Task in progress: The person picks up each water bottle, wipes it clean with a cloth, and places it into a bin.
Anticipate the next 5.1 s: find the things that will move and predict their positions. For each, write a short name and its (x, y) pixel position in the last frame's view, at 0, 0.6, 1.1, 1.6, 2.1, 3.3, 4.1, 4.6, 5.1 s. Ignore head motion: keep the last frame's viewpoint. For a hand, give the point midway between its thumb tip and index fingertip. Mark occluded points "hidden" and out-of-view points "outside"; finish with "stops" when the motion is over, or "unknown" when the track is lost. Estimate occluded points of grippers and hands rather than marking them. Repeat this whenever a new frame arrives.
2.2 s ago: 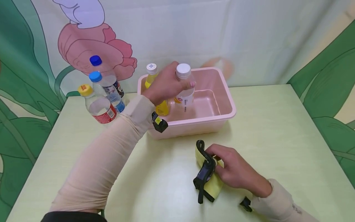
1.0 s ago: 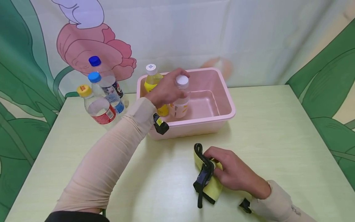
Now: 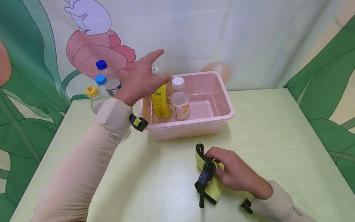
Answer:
Coca-Cola bottle with yellow cap and red label: (99, 105) (99, 105) (108, 114) (108, 115) (110, 121) (135, 140) (174, 148) (188, 150) (185, 150)
yellow cloth with black trim: (209, 176) (209, 176) (207, 175) (208, 173) (209, 174) (209, 174) (205, 166) (207, 155) (200, 164)
left hand: (165, 68) (106, 77) (105, 93) (104, 96) (106, 101) (131, 117) (170, 126) (188, 130) (187, 131)
right hand: (202, 160) (202, 159) (201, 159) (203, 158) (204, 158) (203, 157) (200, 149) (201, 138) (199, 148)

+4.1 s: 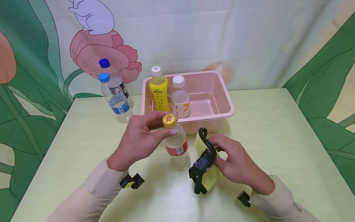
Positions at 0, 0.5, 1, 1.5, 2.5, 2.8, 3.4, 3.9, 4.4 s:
Coca-Cola bottle with yellow cap and red label: (176, 144) (189, 146) (187, 147) (190, 141) (194, 147) (194, 151) (194, 150) (193, 144) (191, 148)
yellow cloth with black trim: (206, 163) (208, 152) (201, 161) (204, 156) (208, 165) (206, 183) (203, 174) (207, 161) (204, 167)
left hand: (171, 123) (189, 128) (188, 129) (189, 131) (195, 133) (195, 135) stops
right hand: (201, 147) (202, 135) (200, 146) (199, 140) (201, 146) (199, 158) (198, 155) (201, 146) (198, 152)

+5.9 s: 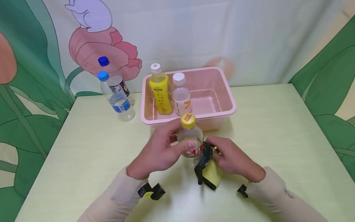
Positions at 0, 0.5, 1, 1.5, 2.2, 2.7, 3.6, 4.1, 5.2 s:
Coca-Cola bottle with yellow cap and red label: (191, 141) (196, 126) (197, 105) (199, 83) (205, 70) (206, 73) (206, 90) (208, 88) (206, 85)
yellow cloth with black trim: (210, 167) (213, 168) (214, 170) (214, 169) (214, 170) (213, 170) (214, 172) stops
left hand: (191, 131) (195, 114) (196, 92) (197, 70) (201, 61) (204, 63) (205, 80) (204, 77) (120, 52)
right hand: (201, 146) (206, 149) (205, 151) (206, 152) (205, 152) (205, 153) (206, 154) stops

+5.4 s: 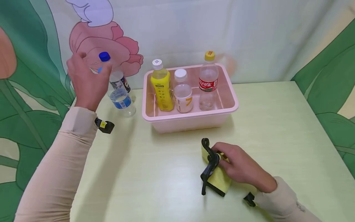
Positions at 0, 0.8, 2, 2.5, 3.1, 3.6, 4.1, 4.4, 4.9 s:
water bottle with light blue cap and blue label: (119, 94) (117, 94) (150, 145) (177, 146) (185, 147) (185, 148) (182, 146) (182, 147) (181, 149)
yellow cloth with black trim: (215, 171) (216, 170) (206, 164) (189, 155) (201, 174) (197, 173) (198, 160) (198, 172) (196, 175)
left hand: (104, 62) (112, 77) (143, 120) (179, 128) (185, 128) (181, 129) (183, 126) (183, 126) (180, 128)
right hand: (205, 153) (208, 153) (202, 147) (189, 137) (196, 153) (194, 150) (192, 140) (192, 149) (189, 148)

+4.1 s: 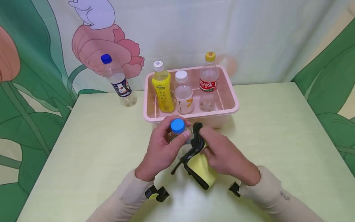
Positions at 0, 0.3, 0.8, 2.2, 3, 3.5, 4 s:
water bottle with light blue cap and blue label: (183, 147) (183, 148) (181, 149) (156, 87) (160, 92) (161, 102) (162, 104)
yellow cloth with black trim: (199, 161) (199, 173) (197, 176) (204, 177) stops
left hand: (184, 126) (183, 126) (181, 129) (152, 61) (160, 71) (162, 84) (162, 86)
right hand: (193, 140) (193, 150) (190, 149) (195, 157) stops

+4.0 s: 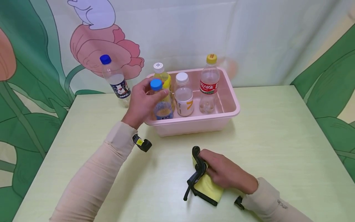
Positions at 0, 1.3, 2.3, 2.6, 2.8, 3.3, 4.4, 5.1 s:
Pepsi bottle with dark blue cap: (118, 84) (119, 84) (118, 107) (130, 129) (148, 141) (180, 146) (178, 147) (178, 150)
yellow cloth with black trim: (205, 180) (205, 180) (207, 179) (206, 171) (203, 162) (195, 157) (191, 169) (193, 164)
left hand: (162, 88) (113, 61) (111, 82) (121, 102) (139, 114) (177, 126) (174, 126) (178, 132)
right hand: (196, 160) (197, 160) (200, 158) (202, 152) (202, 145) (194, 138) (187, 147) unknown

